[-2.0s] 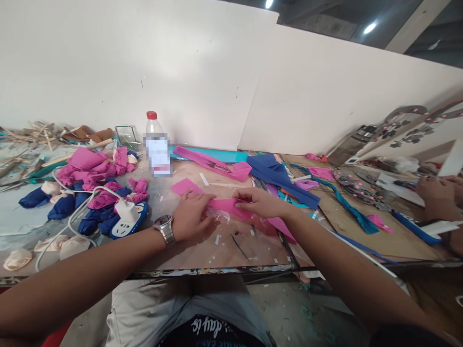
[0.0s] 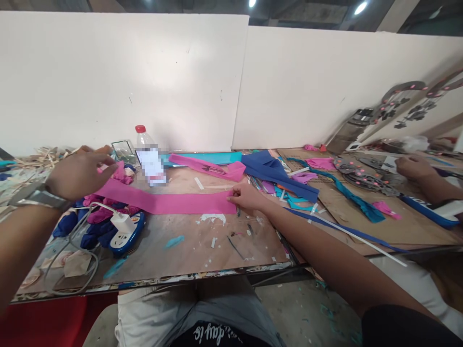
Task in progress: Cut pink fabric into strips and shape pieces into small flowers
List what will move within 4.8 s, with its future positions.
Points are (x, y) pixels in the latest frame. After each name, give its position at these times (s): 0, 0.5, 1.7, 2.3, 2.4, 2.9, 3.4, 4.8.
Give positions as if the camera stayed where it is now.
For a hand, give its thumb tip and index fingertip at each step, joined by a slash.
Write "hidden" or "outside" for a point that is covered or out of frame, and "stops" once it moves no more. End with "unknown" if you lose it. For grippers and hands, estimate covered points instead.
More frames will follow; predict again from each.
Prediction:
left hand: (121, 163)/(112, 164) (230, 224)/(228, 207) (230, 233)/(230, 207) (229, 240)/(232, 212) (229, 240)/(231, 211) (229, 240)/(231, 212) (229, 238)/(228, 207) (231, 237)/(230, 211)
right hand: (229, 198)/(235, 201) (227, 198)/(229, 200) (225, 204)/(223, 201) (227, 205)/(222, 205) (226, 205)/(223, 206) (229, 205)/(220, 207) (228, 204)/(221, 204) (226, 202)/(226, 202)

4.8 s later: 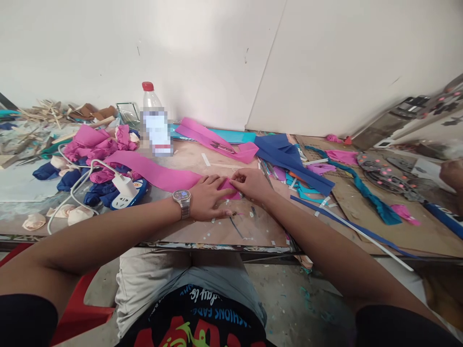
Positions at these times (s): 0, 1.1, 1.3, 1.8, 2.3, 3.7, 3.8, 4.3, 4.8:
right hand: (233, 182)/(233, 183) (242, 187)/(229, 189) stops

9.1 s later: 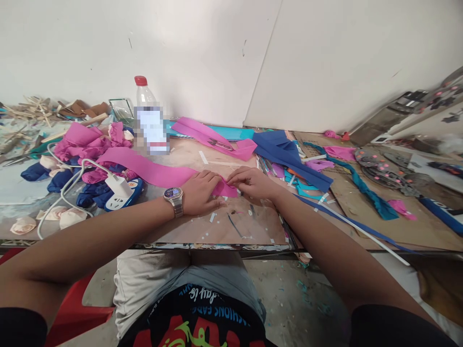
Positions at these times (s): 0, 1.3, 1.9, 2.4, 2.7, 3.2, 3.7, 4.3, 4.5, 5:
left hand: (228, 204)/(225, 184) (227, 202)/(226, 177) (226, 202)/(225, 179) (226, 201)/(222, 172) (226, 202)/(224, 175) (226, 203)/(227, 179) (226, 203)/(227, 179) (226, 204)/(226, 183) (226, 205)/(225, 187) (225, 202)/(224, 189)

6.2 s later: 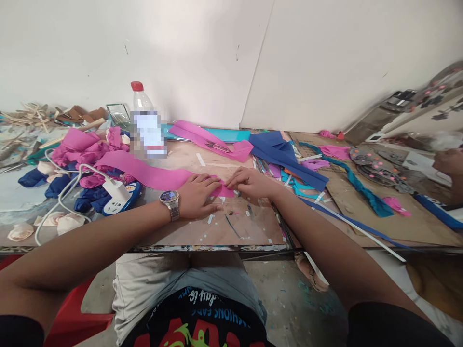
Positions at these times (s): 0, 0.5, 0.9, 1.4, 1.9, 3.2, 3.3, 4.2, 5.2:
long pink fabric strip: (162, 179) (162, 179) (162, 180) (163, 178) (163, 178) (159, 178) (159, 178) (161, 173) (159, 169)
left hand: (224, 208)/(225, 185) (223, 208)/(227, 185) (224, 209)/(227, 186) (223, 209)/(227, 188) (224, 209)/(227, 189) (216, 178)/(216, 180) (216, 179)/(216, 180) (218, 180)/(216, 180) (214, 175)/(212, 178)
right hand: (239, 186)/(228, 191) (244, 186)/(235, 193) (242, 186)/(232, 191) (240, 187)/(229, 185) (234, 187)/(229, 189) (222, 188)/(223, 184) (223, 185)/(224, 188) (224, 185)/(214, 177) (222, 189)/(219, 184)

